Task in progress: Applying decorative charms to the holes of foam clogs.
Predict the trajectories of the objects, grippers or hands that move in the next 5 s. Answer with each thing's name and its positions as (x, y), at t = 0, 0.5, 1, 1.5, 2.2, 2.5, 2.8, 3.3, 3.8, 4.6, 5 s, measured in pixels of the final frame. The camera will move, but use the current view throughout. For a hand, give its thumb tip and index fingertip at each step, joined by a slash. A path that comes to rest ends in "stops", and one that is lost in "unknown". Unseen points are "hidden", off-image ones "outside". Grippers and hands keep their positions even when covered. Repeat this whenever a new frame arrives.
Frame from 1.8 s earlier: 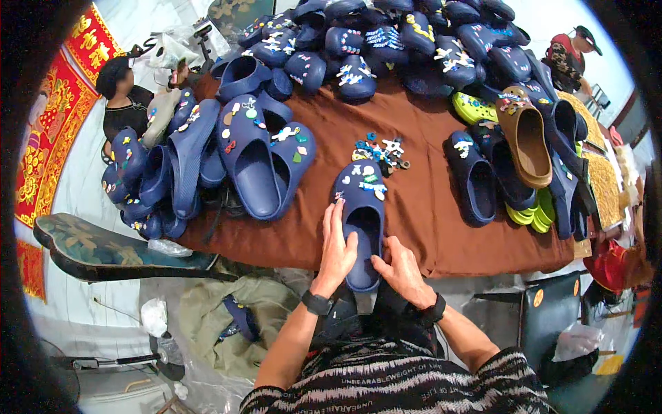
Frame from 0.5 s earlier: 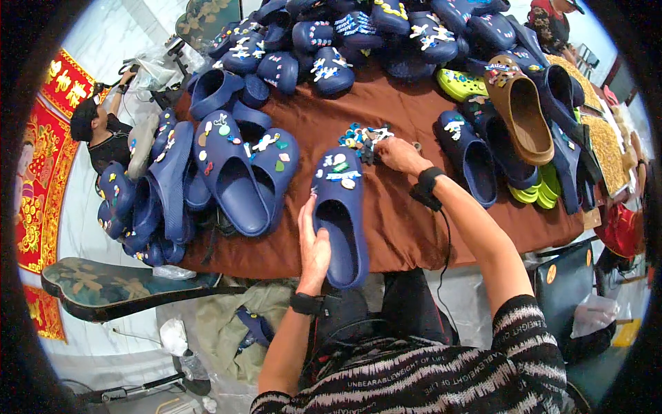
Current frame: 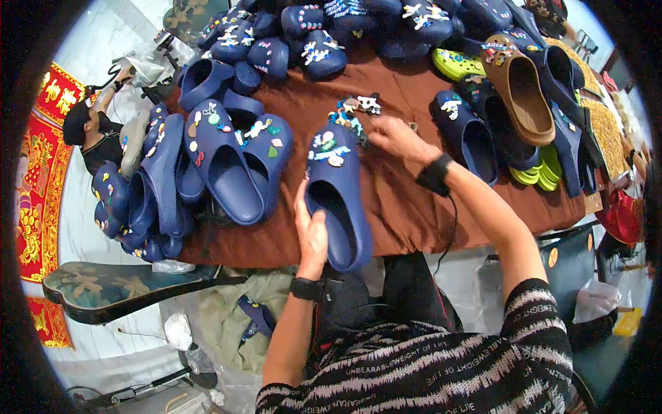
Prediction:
navy foam clog: (336, 195) (338, 198) (339, 203) (353, 203) (329, 223) (350, 210) (356, 205) stops
blue and white lettering charm: (331, 153) (331, 153) (331, 153) (331, 153) (331, 153) (331, 153) (331, 153) (347, 167) (348, 157) (387, 136) (387, 136)
left hand: (320, 215)/(308, 181) (320, 214)/(307, 181) (324, 224)/(311, 187) (335, 221)/(323, 183) (311, 249)/(298, 216) (332, 231)/(322, 192) (341, 218)/(330, 183) (341, 213)/(341, 181) stops
right hand: (371, 136)/(372, 134) (394, 253)/(390, 248) (389, 262)/(389, 253) (379, 282)/(363, 259) (368, 181)/(353, 177) (358, 132)/(349, 129) (374, 144)/(370, 143) (364, 164)/(373, 163) (361, 157)/(359, 150) (369, 166)/(366, 153) (385, 144)/(384, 147)

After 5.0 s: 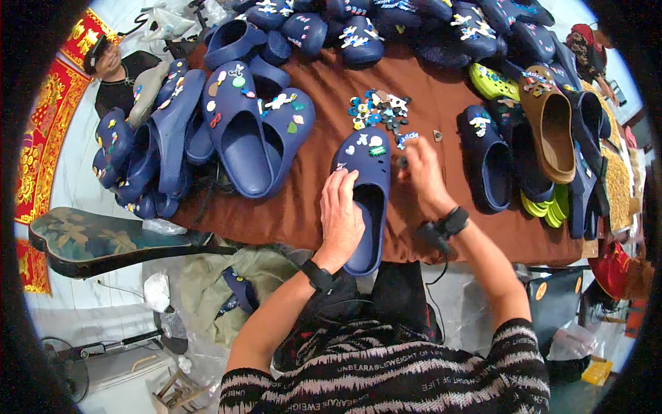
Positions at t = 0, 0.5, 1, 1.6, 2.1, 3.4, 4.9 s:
right hand: (405, 146)/(403, 149) (380, 138)/(391, 138) (368, 144)/(382, 135) (376, 148)/(372, 137) (402, 131)/(398, 131) (363, 153)/(376, 140) (364, 138)/(377, 140)

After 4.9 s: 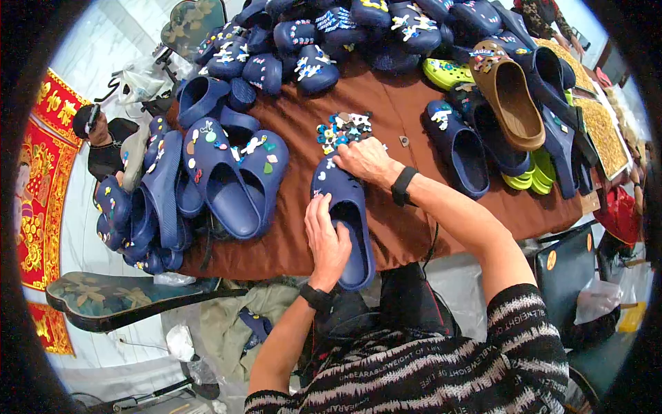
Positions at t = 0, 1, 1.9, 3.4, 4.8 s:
left hand: (338, 225)/(327, 194) (338, 225)/(327, 195) (340, 225)/(329, 196) (330, 221)/(305, 197) (331, 224)/(320, 194)
right hand: (335, 159)/(348, 157) (326, 167)/(331, 163) (331, 162)/(333, 161) (319, 199)/(319, 196) (349, 134)/(350, 134)

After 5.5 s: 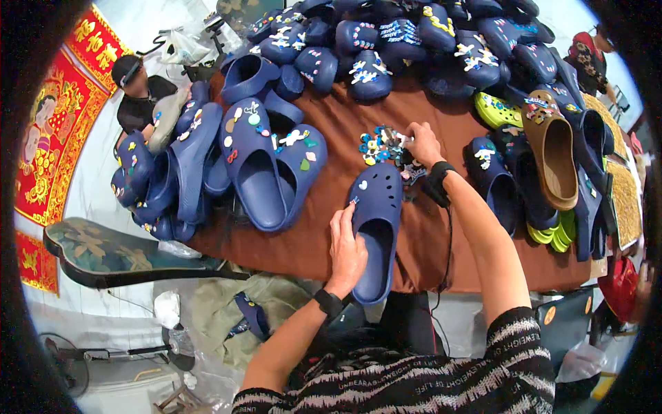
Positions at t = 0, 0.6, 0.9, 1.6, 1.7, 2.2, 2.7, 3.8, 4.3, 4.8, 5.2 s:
white cartoon figure charm: hidden hidden (419, 131) (381, 177) (382, 177) (382, 177) (387, 173) (389, 164) (380, 177) (379, 175) (386, 176)
right hand: (410, 143)/(408, 135) (408, 145)/(407, 137) (416, 131)/(422, 132) (399, 183)/(393, 171) (404, 183)/(393, 171) (400, 176)/(393, 171) (394, 171)/(393, 163) (404, 168)/(400, 163) (400, 182)/(396, 177) (397, 183)/(394, 181) (436, 147)/(430, 145)

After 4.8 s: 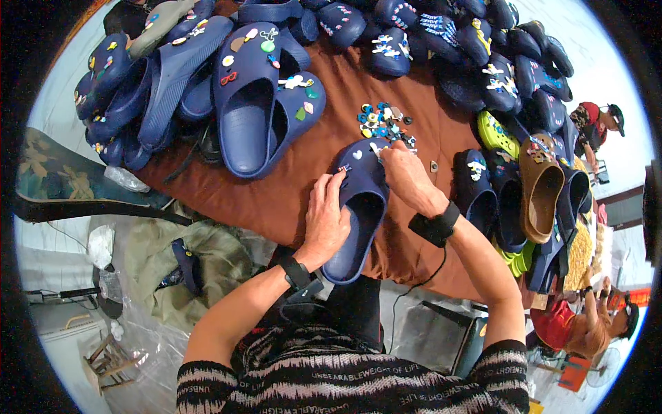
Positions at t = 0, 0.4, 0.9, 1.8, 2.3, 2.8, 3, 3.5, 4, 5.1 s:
blue and white lettering charm: hidden hidden hidden (400, 179) (389, 186) stops
right hand: (388, 164)/(384, 161) (433, 143)/(427, 139) (413, 164)/(414, 158) (405, 177)/(403, 184) (386, 180)/(395, 190) (380, 182)/(391, 199) (400, 170)/(406, 185) (410, 166)/(413, 166) (399, 170)/(405, 165) (382, 163)/(380, 160)

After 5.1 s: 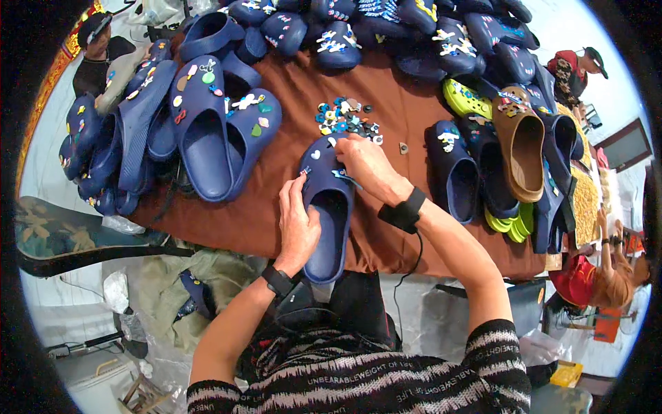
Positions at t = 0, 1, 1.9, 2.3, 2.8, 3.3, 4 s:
small dark charm: hidden (346, 161) (343, 167) (344, 165) (347, 167) (354, 156) (358, 152)
right hand: (345, 158)/(343, 156) (352, 170)/(351, 165) (348, 172)/(348, 169) (347, 168)/(347, 166) (346, 170)/(351, 170) (354, 152)/(358, 159) (359, 147)/(365, 151)

